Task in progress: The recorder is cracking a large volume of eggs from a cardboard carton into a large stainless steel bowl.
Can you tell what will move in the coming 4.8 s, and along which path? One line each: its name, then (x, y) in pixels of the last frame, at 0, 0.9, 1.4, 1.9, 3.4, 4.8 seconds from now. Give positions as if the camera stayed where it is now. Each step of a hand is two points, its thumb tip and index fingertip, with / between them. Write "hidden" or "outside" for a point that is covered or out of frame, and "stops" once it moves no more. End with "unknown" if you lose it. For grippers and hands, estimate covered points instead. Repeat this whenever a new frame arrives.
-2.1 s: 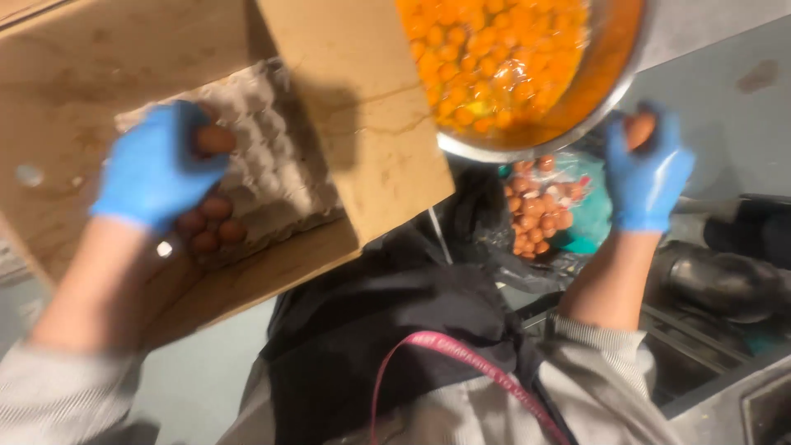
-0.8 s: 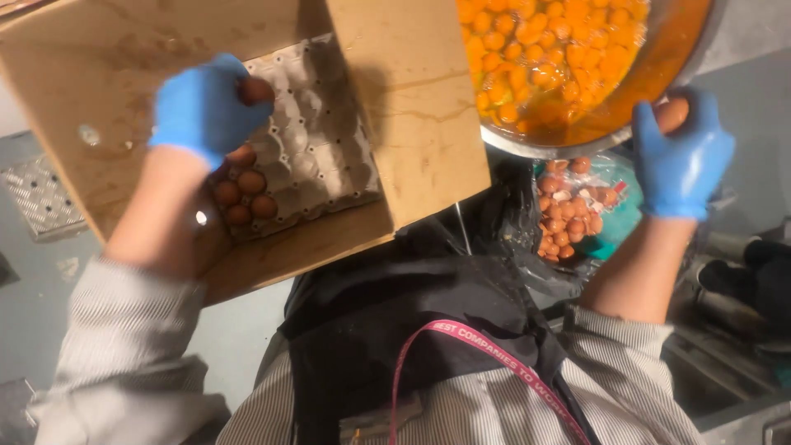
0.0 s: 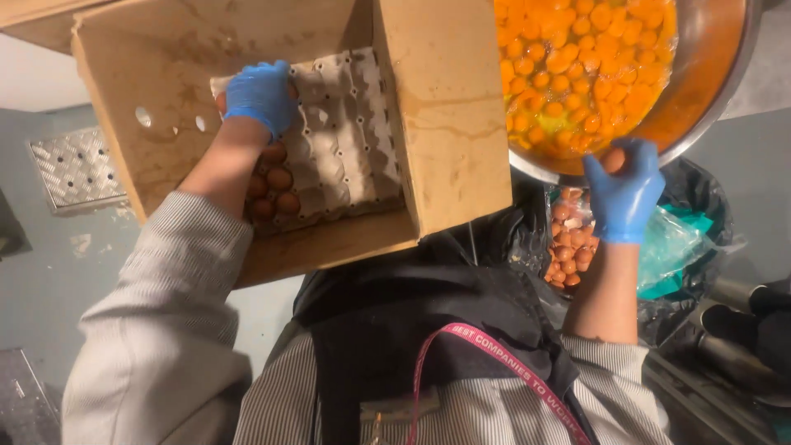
brown egg: (289, 90) (557, 190) (633, 153) (674, 208) hidden hidden
brown egg: (280, 93) (280, 93) (281, 70) (283, 54) hidden hidden
brown egg: (222, 103) (222, 103) hidden hidden (293, 73) (639, 240)
left hand: (287, 95)/(286, 73) (540, 202)/(526, 171) (279, 95)/(271, 76) (296, 71)/(292, 67) (301, 87)/(298, 70) (280, 128)/(275, 111)
right hand: (587, 158)/(614, 149) (533, 178)/(577, 138) (615, 150)/(636, 147) (657, 198)/(687, 190) (652, 224)/(716, 196) (631, 225)/(670, 208)

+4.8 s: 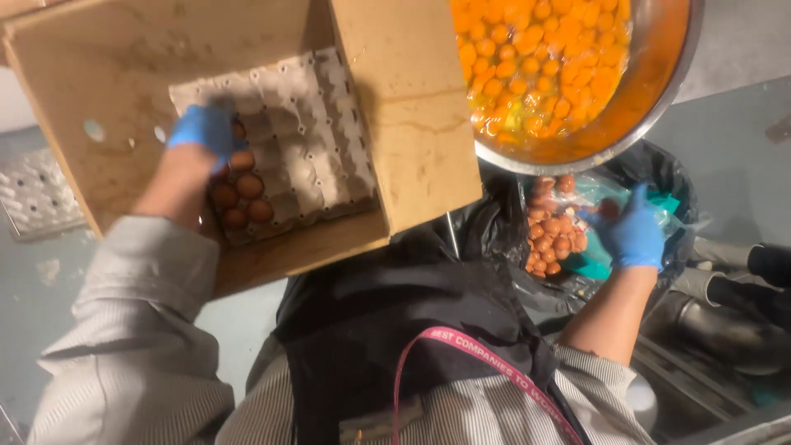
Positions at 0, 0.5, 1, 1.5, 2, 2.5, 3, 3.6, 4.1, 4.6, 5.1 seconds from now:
brown egg: (235, 129) (262, 95) (581, 147) (600, 85) hidden hidden hidden hidden hidden hidden hidden
brown egg: hidden hidden hidden hidden (363, 108) (578, 152) (636, 102) hidden hidden hidden hidden
brown egg: (241, 159) (241, 159) (241, 159) (241, 159) hidden hidden hidden (521, 188) (591, 128) (688, 149) hidden
brown egg: (224, 167) (224, 167) (224, 167) (224, 167) (224, 167) (224, 167) (224, 167) (224, 167) (283, 176) (367, 189) (490, 208)
left hand: (240, 137)/(233, 119) (275, 113)/(273, 103) (316, 85)/(293, 54) (219, 130)/(216, 122) (362, 132)/(376, 97) (278, 115)/(263, 93) (245, 135)/(239, 134) (510, 206)/(494, 160) (219, 162)/(216, 154) (223, 147)/(220, 146) (469, 209)/(469, 142)
right hand: (600, 196)/(634, 176) (599, 178)/(636, 154) (567, 143)/(587, 130) (594, 93)/(601, 86) (601, 183)/(653, 147) (563, 155)/(584, 145) (620, 106)/(631, 99) (492, 174)/(523, 136) (566, 127)/(587, 115) (655, 149)/(669, 140) (486, 207)/(523, 159)

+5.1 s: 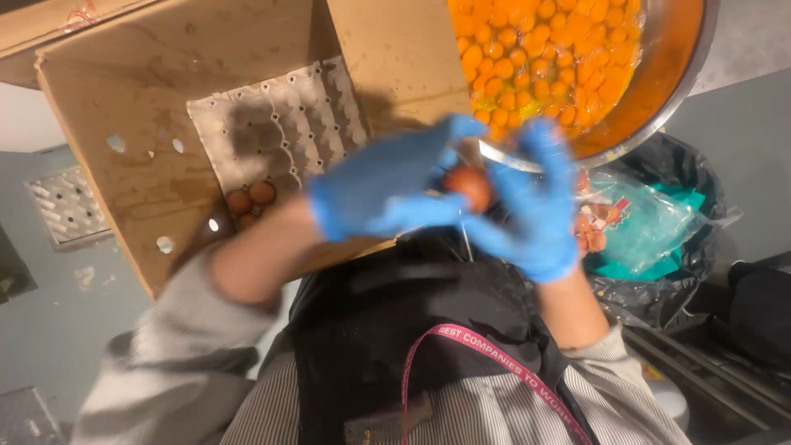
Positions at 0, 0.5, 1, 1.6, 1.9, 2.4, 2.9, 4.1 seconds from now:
brown egg: (467, 188) (597, 129) (641, 72) hidden hidden hidden hidden hidden
brown egg: (262, 193) hidden hidden (502, 157) (574, 146) (583, 88) hidden hidden
brown egg: (240, 200) (240, 200) (240, 200) (240, 200) (251, 187) (278, 155) (315, 111) (662, 125)
left hand: (456, 194)/(457, 127) (288, 163)/(269, 145) (262, 188)/(258, 171) (489, 185)/(497, 121) (331, 112)/(310, 79) (251, 180)/(245, 161) (317, 142)/(325, 100) (264, 183)/(252, 181)
right hand: (481, 194)/(515, 143) (569, 131)/(598, 120) (620, 85)/(636, 76) (482, 179)/(500, 134) (562, 135)/(579, 123) (582, 96)/(597, 83) (594, 172)/(658, 124) (637, 124)/(657, 106)

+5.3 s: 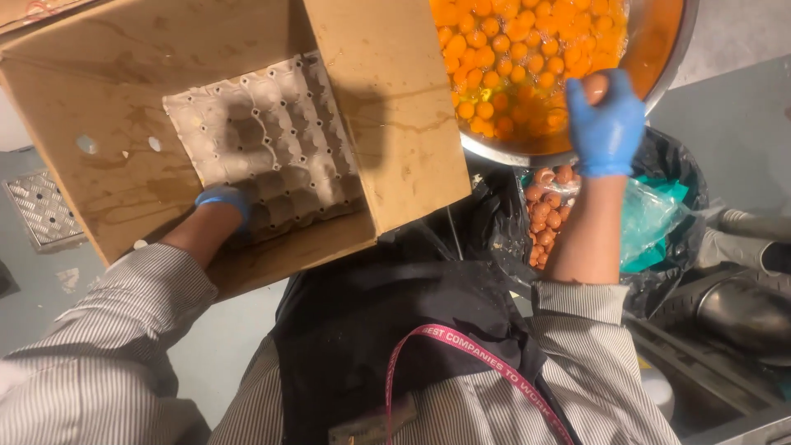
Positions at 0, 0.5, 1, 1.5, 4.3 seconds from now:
brown egg: hidden (411, 165) (593, 146) (617, 108) hidden
grey pulp egg tray: (266, 146) (266, 146) (266, 146) (291, 157) outside
left hand: (245, 211)/(241, 199) (421, 195)/(406, 160) (339, 169)/(324, 137) (331, 214)/(353, 198) unknown
right hand: (577, 93)/(597, 90) (524, 192)/(565, 143) (573, 141)/(601, 124) (590, 102)/(618, 97) outside

